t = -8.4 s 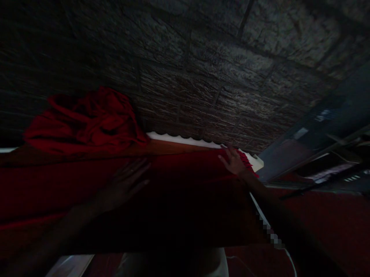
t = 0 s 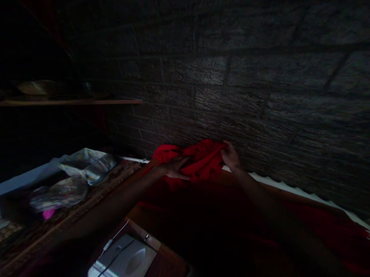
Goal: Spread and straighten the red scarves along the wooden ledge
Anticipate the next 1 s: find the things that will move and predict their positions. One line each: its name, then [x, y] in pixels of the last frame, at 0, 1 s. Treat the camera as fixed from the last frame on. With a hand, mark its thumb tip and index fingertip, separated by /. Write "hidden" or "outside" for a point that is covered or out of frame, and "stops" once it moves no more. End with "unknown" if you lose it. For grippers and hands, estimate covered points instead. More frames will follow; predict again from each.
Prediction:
crumpled pile of red scarves: [192, 160] [182, 157]
left hand: [187, 178]/[189, 157] [173, 173]/[172, 153]
right hand: [218, 150]/[221, 142] [193, 179]/[196, 158]

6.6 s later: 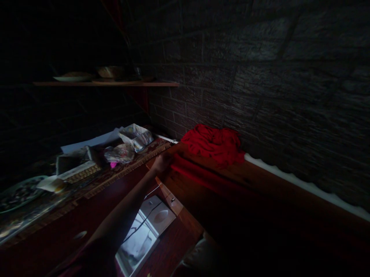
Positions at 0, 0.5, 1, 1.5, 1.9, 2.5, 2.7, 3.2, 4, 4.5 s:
long red scarf: hidden hidden hidden hidden hidden hidden hidden [208, 137] [258, 140] [299, 126]
left hand: [175, 157]/[171, 158] [173, 157]/[171, 157] [217, 187]/[220, 173] [201, 179]/[203, 164] [200, 186]/[203, 166] [188, 167]/[189, 158] [184, 164]/[186, 156] [210, 147]/[217, 142] [263, 127]/[273, 121] [224, 138]/[227, 132]

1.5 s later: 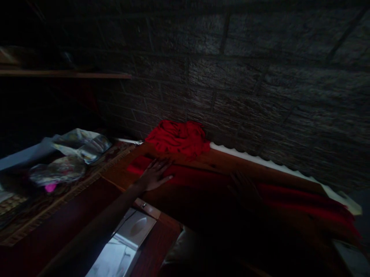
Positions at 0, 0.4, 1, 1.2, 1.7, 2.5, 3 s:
long red scarf: hidden hidden hidden hidden [173, 134] [215, 130] [242, 114]
left hand: [172, 177]/[173, 161] [171, 184]/[172, 164] [156, 169]/[157, 158] [151, 167]/[153, 157] [177, 143]/[183, 137] [217, 117]/[224, 111] [188, 132]/[190, 126]
right hand: [230, 187]/[230, 175] [230, 187]/[231, 175] [228, 187]/[228, 174] [230, 186]/[230, 177] [229, 184]/[230, 176] [214, 136]/[214, 139] [267, 98]/[262, 100]

